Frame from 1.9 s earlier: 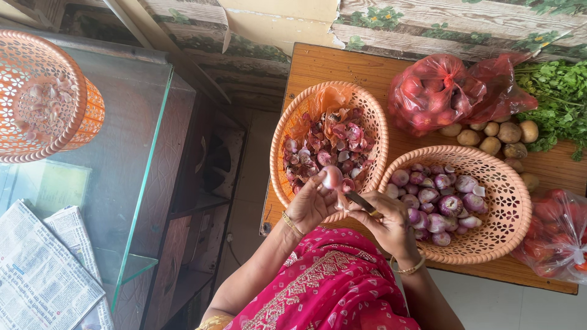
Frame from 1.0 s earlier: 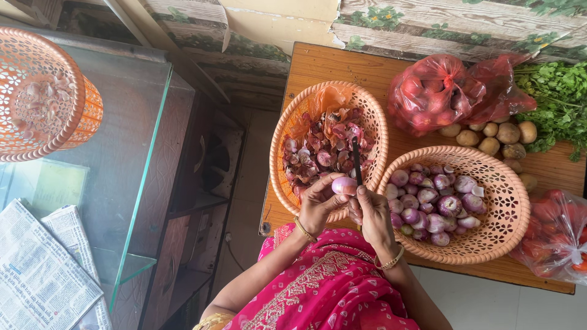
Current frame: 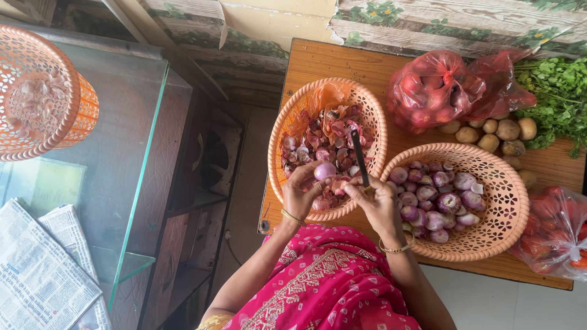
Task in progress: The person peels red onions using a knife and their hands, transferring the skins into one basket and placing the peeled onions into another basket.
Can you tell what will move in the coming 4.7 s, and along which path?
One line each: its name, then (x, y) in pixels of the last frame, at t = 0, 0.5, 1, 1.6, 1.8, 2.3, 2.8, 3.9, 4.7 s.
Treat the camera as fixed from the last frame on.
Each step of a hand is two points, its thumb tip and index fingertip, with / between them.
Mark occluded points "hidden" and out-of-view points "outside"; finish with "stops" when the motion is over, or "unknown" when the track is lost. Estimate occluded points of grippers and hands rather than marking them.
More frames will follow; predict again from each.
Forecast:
knife with dark blade and yellow handle: (361, 163) (446, 166) (481, 186) (463, 183) (471, 185) (458, 184) (400, 189) hidden (394, 175)
small red onion: (325, 171) (379, 186) hidden hidden hidden hidden hidden hidden hidden
crumpled orange bag: (327, 95) (327, 95) (327, 95) (327, 95) (327, 95) (327, 95) (329, 125) (340, 112) (336, 117)
left hand: (328, 182)/(320, 163) (366, 195)/(371, 172) (334, 124)/(338, 112) (353, 153)/(359, 147) (334, 149)/(336, 143) (346, 142)/(356, 138) (302, 138)/(309, 134) (329, 107)/(336, 90) (315, 150)/(323, 131)
right hand: (350, 188)/(349, 183) (425, 186)/(426, 182) (453, 206)/(457, 205) (441, 202)/(443, 202) (447, 206)/(448, 206) (440, 204)/(442, 203) (398, 193)/(396, 182) (366, 168)/(361, 163) (396, 182)/(393, 170)

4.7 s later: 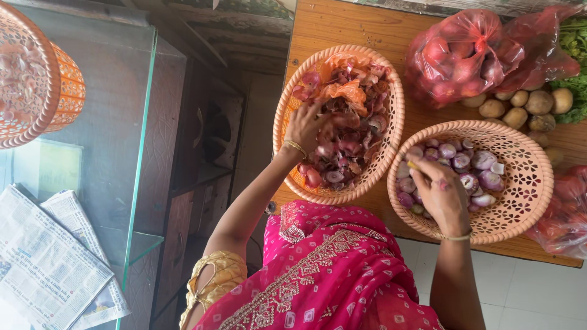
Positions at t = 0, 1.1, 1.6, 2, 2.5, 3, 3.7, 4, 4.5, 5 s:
knife with dark blade and yellow handle: (410, 164) (392, 149) (371, 122) (371, 128) (366, 152) (365, 166) (359, 156) (364, 148) (358, 158) (366, 162)
red onion with dark brownish skin: hidden hidden (348, 148) (358, 153) (357, 171) (357, 179) (358, 169) (358, 166) (334, 151) (353, 175)
left hand: (324, 134)/(333, 113) (324, 125)/(314, 104) (345, 160)/(345, 127) (341, 155)/(342, 129) (346, 181)/(360, 152) (346, 191)/(361, 161) (341, 163)/(362, 147) (347, 158)/(358, 152) (321, 146)/(334, 145) (345, 188)/(356, 156)
right hand: (412, 171)/(409, 158) (408, 174)/(409, 161) (363, 161)/(365, 145) (352, 167)/(378, 141) (354, 189)/(367, 169) (351, 193)/(360, 173) (374, 174)/(370, 195) (374, 170)/(375, 167) (375, 174)/(378, 175) (362, 186)/(363, 171)

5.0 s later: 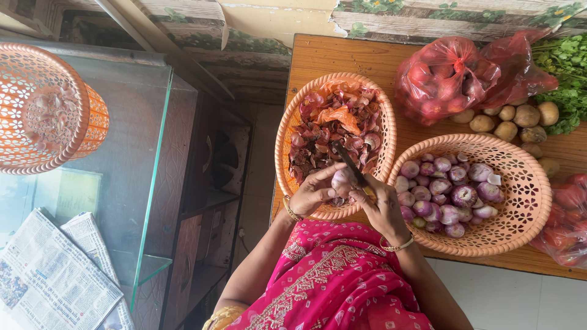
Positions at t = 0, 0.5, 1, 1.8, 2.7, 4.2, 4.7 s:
knife with dark blade and yellow handle: (354, 169) (350, 189) (364, 190) (346, 167) (335, 204) (338, 171) (335, 198)
red onion with dark brownish skin: (343, 181) (344, 194) (350, 184) (336, 183) (333, 178) (337, 188) (334, 178)
left hand: (335, 193)/(346, 164) (336, 209)/(345, 181) (339, 193)/(339, 150) (334, 194)/(337, 171) (332, 191)/(332, 169) (331, 196)/(339, 176) (330, 187)/(329, 165)
right hand: (351, 190)/(352, 177) (354, 199)/(344, 196) (370, 186)/(361, 204) (361, 183)/(359, 189) (353, 206)/(364, 218) (354, 193)/(348, 187) (347, 200)/(358, 211)

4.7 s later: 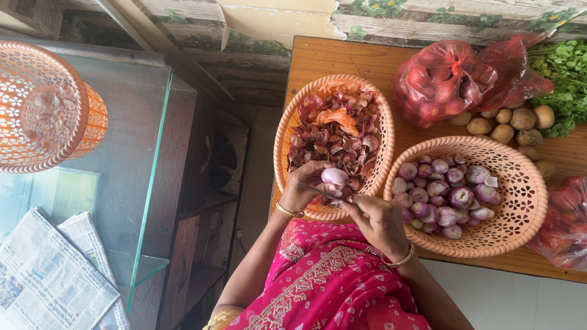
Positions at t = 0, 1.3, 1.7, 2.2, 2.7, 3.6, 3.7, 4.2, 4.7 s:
knife with dark blade and yellow handle: (336, 198) (354, 165) (345, 181) (342, 176) (340, 171) (340, 167) (339, 167) (347, 165) (388, 184)
red onion with dark brownish skin: (335, 178) (329, 181) (337, 191) (342, 180) (336, 190) (331, 182) (334, 187) (323, 168) (383, 180)
left hand: (330, 187)/(330, 165) (328, 193)/(329, 170) (334, 200)/(341, 178) (340, 191)/(340, 172) (332, 199)/(338, 180) (330, 192)/(330, 170) (332, 197)/(334, 175) (323, 176)/(321, 160) (338, 178)/(343, 170)
right hand: (348, 200)/(359, 211) (355, 192)/(360, 185) (351, 202)/(350, 188) (343, 204)/(353, 207) (355, 195)/(342, 189) (350, 193)/(344, 191) (349, 194)/(341, 200) (353, 184)/(356, 185) (373, 189)/(386, 169)

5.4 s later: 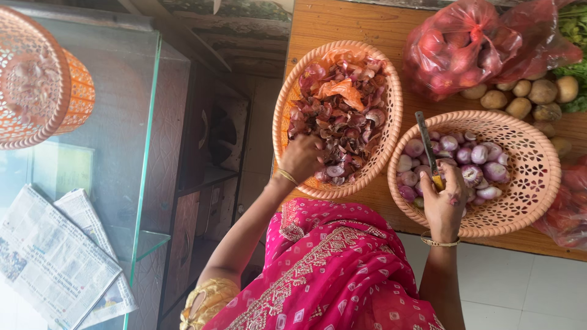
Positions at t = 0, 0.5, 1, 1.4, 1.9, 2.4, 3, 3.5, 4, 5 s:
knife with dark blade and yellow handle: (427, 147) (382, 152) (369, 130) (353, 148) (348, 160) (348, 141) (348, 152) (354, 156) (344, 156) (387, 153)
red onion with pinkish skin: hidden (324, 167) (343, 153) (343, 158) (345, 164) (344, 159) (325, 141) (343, 171) (346, 167) (331, 154)
left hand: (318, 158)/(319, 156) (327, 182)/(322, 164) (332, 165)/(339, 143) (332, 168)/(345, 144) (343, 182)/(342, 150) (338, 161)/(345, 141) (314, 141)/(325, 134) (331, 186)/(346, 154) (350, 189)/(344, 152) (330, 171)/(325, 145)
right hand: (423, 172)/(437, 165) (385, 176)/(388, 171) (352, 170)/(356, 151) (349, 172)/(356, 163) (357, 173)/(354, 181) (362, 161)/(363, 181) (363, 166)/(364, 161) (346, 186)/(350, 160) (361, 175)/(353, 180) (380, 156)/(373, 152)

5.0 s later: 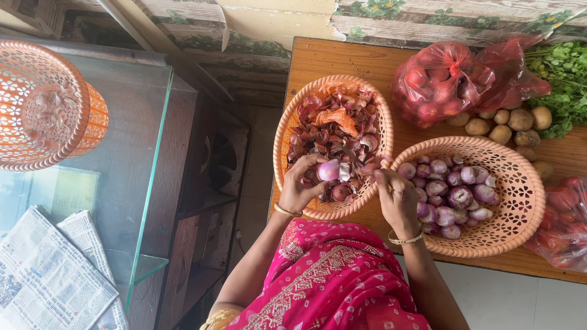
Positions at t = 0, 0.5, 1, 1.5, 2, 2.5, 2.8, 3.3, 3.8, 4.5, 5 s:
knife with dark blade and yellow handle: (382, 170) (367, 144) (352, 168) (335, 173) (323, 208) (356, 194) (344, 165) (339, 174) (337, 176) (345, 200) (349, 166)
red onion with pinkish skin: (330, 171) (333, 175) (321, 170) (332, 189) (331, 175) (315, 159) (321, 173) (330, 190) (332, 190) (326, 168) (329, 176)
left hand: (330, 187)/(325, 161) (332, 189)/(326, 165) (322, 180)/(318, 158) (327, 190)/(338, 177) (320, 172)/(331, 167) (300, 157)/(321, 160) (311, 166)/(332, 168) (323, 181)/(341, 184) (323, 181)/(343, 184) (313, 166)/(332, 171) (321, 172)/(337, 167)
right hand: (376, 172)/(370, 169) (359, 176)/(359, 171) (359, 172)/(361, 164) (347, 196)/(346, 180) (334, 212)/(353, 215) (360, 199)/(359, 196) (348, 188)/(351, 186) (344, 195)/(343, 190) (341, 195)/(342, 182) (348, 203)/(350, 201) (347, 187)/(347, 175)

